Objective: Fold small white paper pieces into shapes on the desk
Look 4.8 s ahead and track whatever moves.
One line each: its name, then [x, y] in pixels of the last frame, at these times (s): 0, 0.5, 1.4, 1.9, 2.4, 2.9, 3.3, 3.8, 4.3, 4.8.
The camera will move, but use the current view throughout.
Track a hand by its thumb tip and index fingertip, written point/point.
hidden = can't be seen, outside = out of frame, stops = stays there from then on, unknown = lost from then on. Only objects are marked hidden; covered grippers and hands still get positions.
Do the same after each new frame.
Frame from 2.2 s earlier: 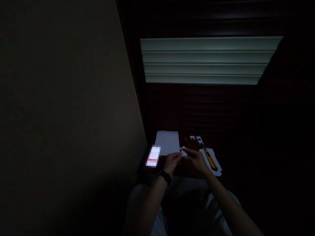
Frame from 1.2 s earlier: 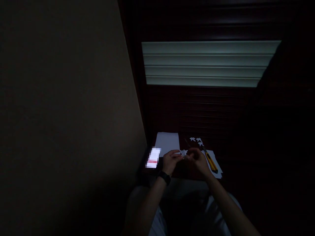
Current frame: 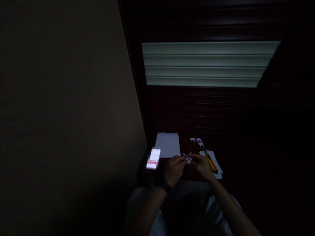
small folded white paper piece: [189, 160] [190, 162] [190, 162] [190, 157] [189, 155] [187, 154] [187, 154] [185, 155] stops
left hand: [185, 163]/[192, 160] [188, 167]/[187, 152] [189, 166]/[188, 158] [190, 161]/[189, 157] [188, 157]/[186, 156] [185, 155]/[180, 148] [185, 155]/[180, 147] [183, 156]/[182, 151] [183, 157]/[182, 155] [184, 157]/[183, 155]
right hand: [190, 162]/[187, 156] [193, 162]/[189, 160] [192, 164]/[189, 160] [192, 161]/[189, 156] [190, 157]/[190, 156] [189, 157]/[190, 156] [189, 156]/[193, 151] [188, 156]/[188, 153] stops

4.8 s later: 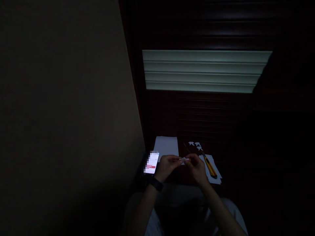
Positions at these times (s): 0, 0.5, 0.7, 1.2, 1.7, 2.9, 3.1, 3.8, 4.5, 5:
small folded white paper piece: [184, 161] [184, 162] [187, 163] [181, 152] [182, 150] stops
left hand: [183, 161]/[182, 159] [183, 159]/[184, 160] [187, 160]/[190, 161] [180, 150]/[180, 151] [181, 148]/[183, 151] [182, 148]/[183, 152] [183, 149]/[184, 153] [183, 149]/[183, 153] [181, 147]/[182, 151] [183, 148]/[183, 154]
right hand: [186, 160]/[187, 158] [184, 166]/[184, 155] [187, 165]/[186, 156] [181, 153]/[183, 156] [183, 149]/[184, 154] [184, 146]/[184, 151] stops

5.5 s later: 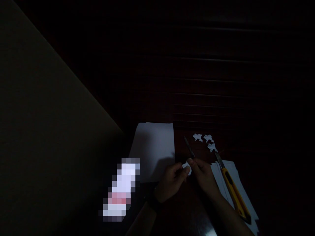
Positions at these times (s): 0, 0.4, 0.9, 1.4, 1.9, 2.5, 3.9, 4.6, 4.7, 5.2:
small folded white paper piece: [187, 168] [186, 167] [186, 168] [187, 163] [185, 162] [183, 162] [185, 160] stops
left hand: [188, 169]/[188, 177] [188, 171]/[188, 176] [184, 167]/[185, 175] [183, 162]/[183, 164] [182, 162]/[183, 160] [182, 162]/[181, 152] [183, 165]/[184, 156] [189, 168]/[186, 154] [192, 171]/[188, 154] [183, 161]/[186, 160]
right hand: [190, 160]/[190, 171] [192, 160]/[190, 169] [190, 174]/[187, 162] [188, 172]/[188, 156] [187, 168]/[188, 153] [186, 165]/[187, 152] [189, 166]/[188, 158] [192, 157]/[191, 157] stops

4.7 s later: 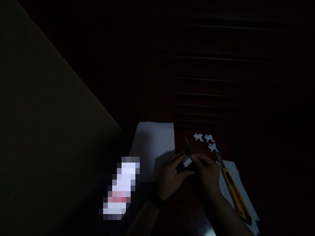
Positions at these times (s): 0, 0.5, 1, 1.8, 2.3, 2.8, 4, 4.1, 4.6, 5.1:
small folded white paper piece: [188, 161] [187, 161] [186, 163] [187, 162] [186, 163] [186, 162] [186, 164] [185, 165] [187, 166] [186, 168]
left hand: [192, 171]/[188, 154] [183, 161]/[186, 160] [188, 166]/[188, 164] [188, 168]/[187, 158] [187, 166]/[186, 160] [185, 165]/[185, 159] [185, 168]/[186, 162] [185, 169]/[186, 164] [183, 169]/[185, 166] [184, 173]/[185, 167]
right hand: [194, 157]/[193, 156] [193, 159]/[190, 155] [191, 162]/[189, 164] [192, 165]/[188, 159] [193, 161]/[188, 159] [191, 165]/[188, 160] [190, 163]/[188, 161] [189, 166]/[188, 164] [188, 168]/[187, 164] [189, 169]/[188, 167]

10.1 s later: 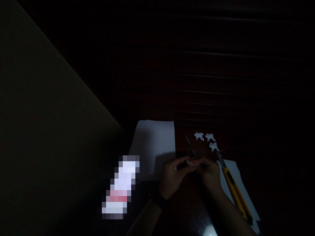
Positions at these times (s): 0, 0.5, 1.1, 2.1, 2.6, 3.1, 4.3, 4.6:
small folded white paper piece: [190, 163] [193, 162] [192, 162] [186, 169] [186, 174] [187, 172] [190, 167] [188, 168]
left hand: [194, 168]/[191, 157] [194, 168]/[192, 158] [187, 163]/[187, 158] [184, 161]/[183, 169] [184, 162]/[187, 171] unknown
right hand: [190, 164]/[191, 164] [190, 164]/[194, 157] [190, 162]/[192, 157] [189, 165]/[191, 173] [191, 167]/[189, 176] [187, 166]/[186, 171] [188, 168]/[188, 175] [188, 171]/[187, 175]

